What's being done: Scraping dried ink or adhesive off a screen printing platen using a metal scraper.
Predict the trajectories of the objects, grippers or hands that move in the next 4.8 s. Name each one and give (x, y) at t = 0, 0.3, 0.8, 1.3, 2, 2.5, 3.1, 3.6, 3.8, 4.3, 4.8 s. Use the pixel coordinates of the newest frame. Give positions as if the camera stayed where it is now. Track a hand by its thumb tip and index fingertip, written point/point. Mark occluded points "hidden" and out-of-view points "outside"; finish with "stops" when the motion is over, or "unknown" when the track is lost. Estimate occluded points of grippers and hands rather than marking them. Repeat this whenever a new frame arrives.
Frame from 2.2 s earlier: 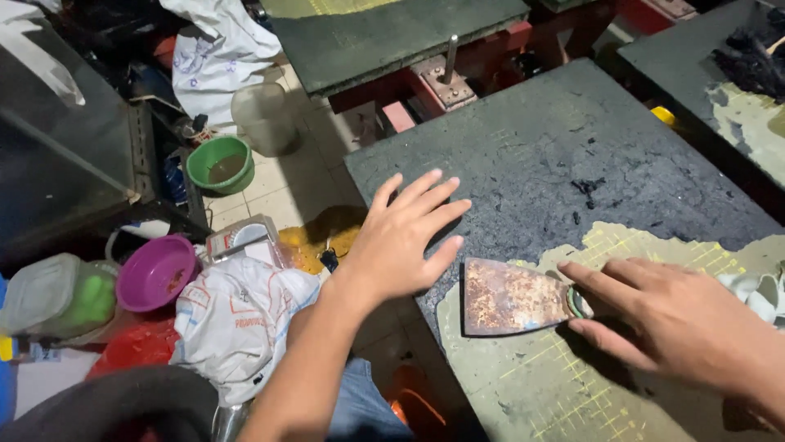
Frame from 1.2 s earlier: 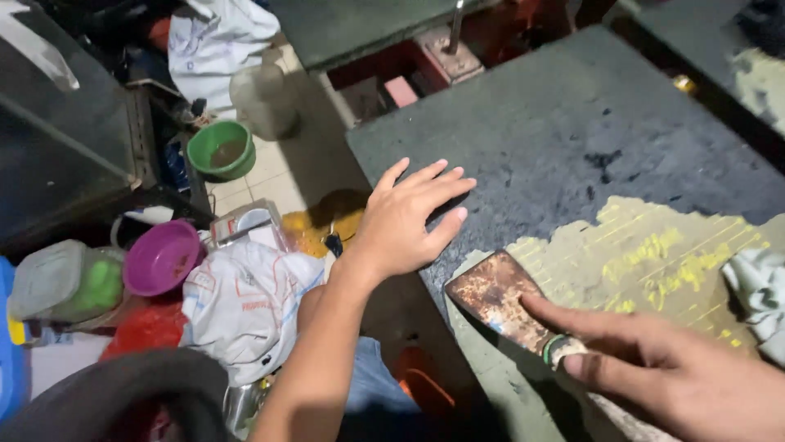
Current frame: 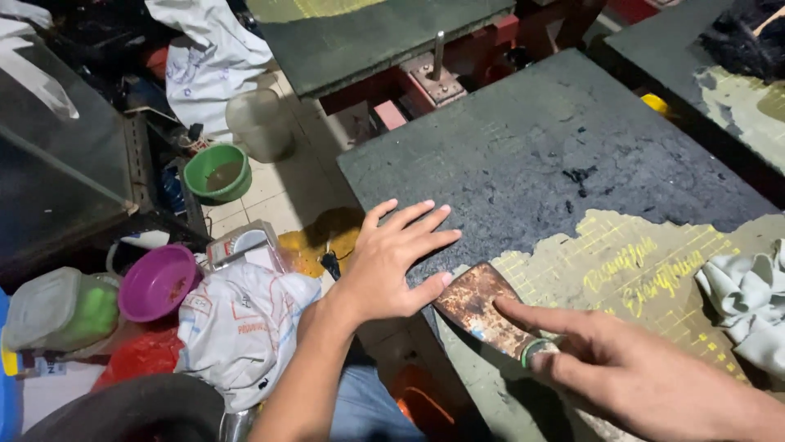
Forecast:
rusty metal scraper with worn handle: (509, 335) (519, 330) (509, 320) (496, 323) (528, 306) (530, 328) (526, 312) (535, 340) (551, 382) (506, 348) (512, 355)
left hand: (449, 276)/(460, 237) (456, 239)/(458, 217) (466, 243)/(474, 204) (466, 248)/(473, 206) (442, 251)/(454, 191) (437, 250)/(451, 190) (422, 252)/(441, 227) (433, 276)/(472, 233) (439, 261)/(480, 233) (441, 284)/(486, 237) (440, 296)/(485, 236)
right hand: (535, 350)/(497, 301) (545, 373)/(533, 324) (525, 361)/(536, 337) (527, 372)/(504, 305) (536, 339)/(550, 275) (527, 351)/(559, 308) (529, 336)/(560, 290) (562, 390)/(567, 320) (567, 414)/(584, 363) (509, 377)/(555, 337) (519, 385)/(555, 341)

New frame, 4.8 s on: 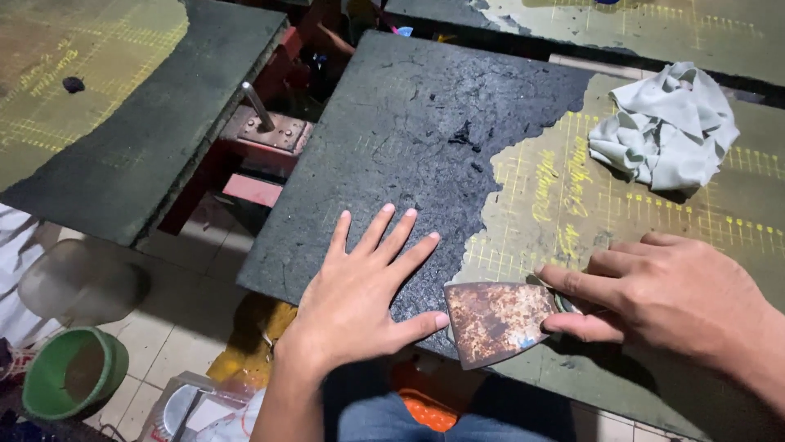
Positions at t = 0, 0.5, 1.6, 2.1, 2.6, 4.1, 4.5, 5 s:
rusty metal scraper with worn handle: (530, 312) (531, 312) (557, 296) (540, 291) (541, 289) (526, 301) (525, 295) (517, 267)
left hand: (448, 319)/(438, 236) (448, 318)/(438, 236) (439, 302)/(441, 237) (459, 335)/(451, 234) (438, 313)/(448, 242) (456, 317)/(457, 256) (453, 318)/(467, 294) (458, 294)/(453, 273)
right hand: (556, 331)/(549, 273) (551, 326)/(549, 272) (589, 319)/(591, 270) (564, 306)/(570, 258) (556, 252)/(590, 232) (538, 269)/(564, 255) (545, 290)/(558, 256) (574, 217)/(524, 203)

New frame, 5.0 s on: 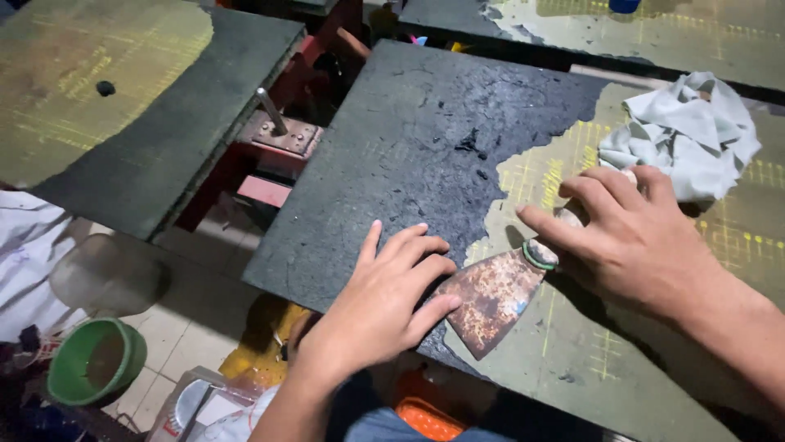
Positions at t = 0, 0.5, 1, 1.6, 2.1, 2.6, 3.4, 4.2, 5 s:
rusty metal scraper with worn handle: (520, 274) (515, 271) (545, 291) (539, 293) (533, 294) (528, 296) (532, 297) (531, 301) (523, 291)
left hand: (457, 298)/(454, 277) (452, 302)/(439, 297) (441, 295)/(461, 269) (438, 306)/(448, 262) (431, 304)/(448, 263) (434, 308)/(453, 267) (436, 304)/(451, 257) (438, 301)/(452, 256) (459, 311)/(468, 280)
right hand: (579, 226)/(528, 210) (597, 225)/(604, 149) (556, 271)/(538, 264) (542, 263)/(535, 275) (538, 265)/(530, 277) (532, 268)/(529, 280) (538, 265)/(539, 280) (538, 267)/(535, 276) (541, 247)/(516, 263)

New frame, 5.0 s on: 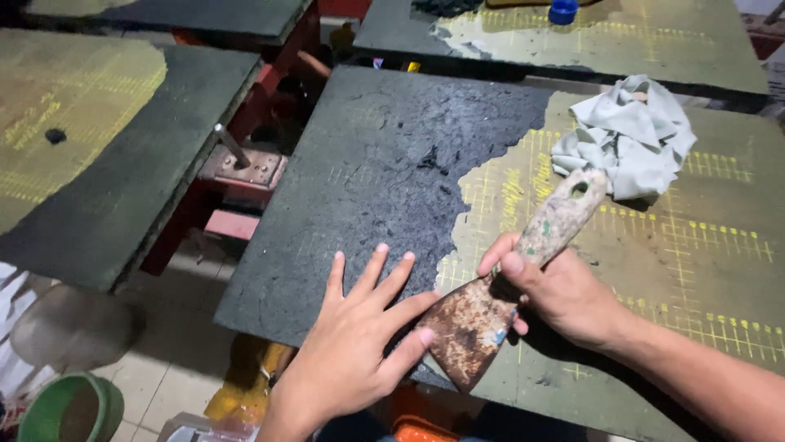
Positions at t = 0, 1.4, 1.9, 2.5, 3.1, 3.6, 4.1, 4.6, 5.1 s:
rusty metal scraper with worn handle: (491, 303) (500, 339) (498, 337) (498, 330) (490, 335) (501, 315) (495, 314) (507, 292) (497, 315)
left hand: (431, 331)/(439, 297) (438, 395)/(436, 290) (440, 401)/(439, 291) (441, 401)/(435, 282) (442, 402)/(436, 280) (464, 362)/(447, 342) (461, 358)/(456, 316) (417, 326)/(439, 296) (417, 363)/(430, 350)
right hand: (502, 260)/(482, 276) (490, 307)/(484, 312) (481, 307)/(479, 315) (488, 300)/(486, 306) (478, 303)/(476, 311) (628, 177)/(631, 127) (502, 240)/(497, 253) (516, 209)/(517, 231) (496, 245)/(506, 259)

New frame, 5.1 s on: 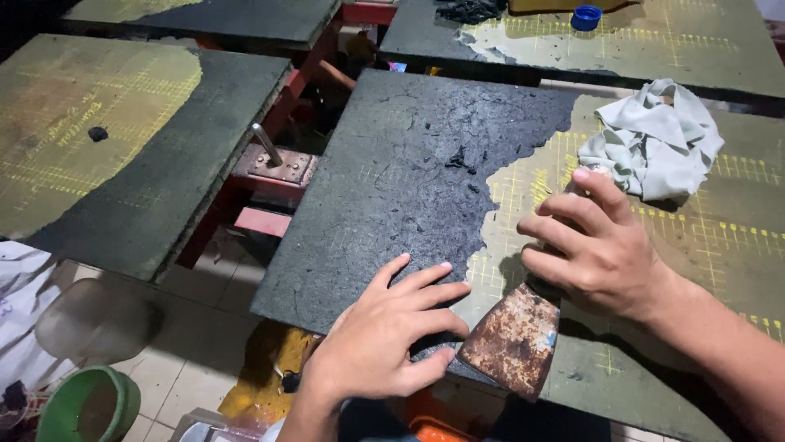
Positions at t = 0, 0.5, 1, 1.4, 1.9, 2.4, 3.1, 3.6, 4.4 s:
rusty metal scraper with worn handle: (529, 308) (526, 310) (551, 301) (535, 317) (538, 318) (540, 319) (566, 288) (537, 323) (541, 322)
left hand: (449, 355)/(461, 342) (441, 340)/(462, 343) (461, 323)/(469, 279) (478, 348)/(471, 278) (481, 352)/(470, 275) (485, 350)/(473, 275) (477, 331)/(472, 274) (505, 413)/(477, 275) (493, 397)/(471, 275)
right hand: (528, 239)/(536, 255) (524, 243)/(531, 255) (547, 225)/(558, 243) (535, 236)/(543, 262) (548, 248)/(548, 261) (538, 250)/(549, 264) (540, 229)/(573, 220) (556, 275)/(547, 272) (540, 248)/(548, 266)

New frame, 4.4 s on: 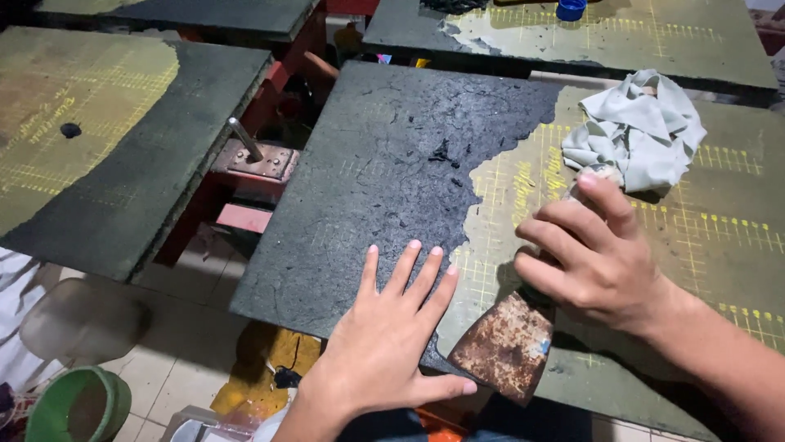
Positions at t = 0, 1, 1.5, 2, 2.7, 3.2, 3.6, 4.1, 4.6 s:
rusty metal scraper with worn handle: (521, 316) (523, 315) (519, 311) (537, 305) (527, 318) (524, 311) (573, 298) (517, 309) (520, 312)
left hand: (476, 391)/(454, 270) (479, 386)/(457, 277) (478, 406)/(453, 272) (479, 389)/(469, 271) (479, 386)/(481, 285) (476, 381)/(484, 294) (482, 401)/(488, 297) (482, 388)/(475, 281) (486, 387)/(489, 300)
right hand: (521, 242)/(529, 259) (527, 248)/(534, 264) (509, 230)/(525, 249) (537, 223)/(538, 240) (528, 264)/(530, 268) (520, 253)/(522, 259) (551, 245)/(567, 228) (516, 226)/(525, 251) (530, 243)/(530, 257)

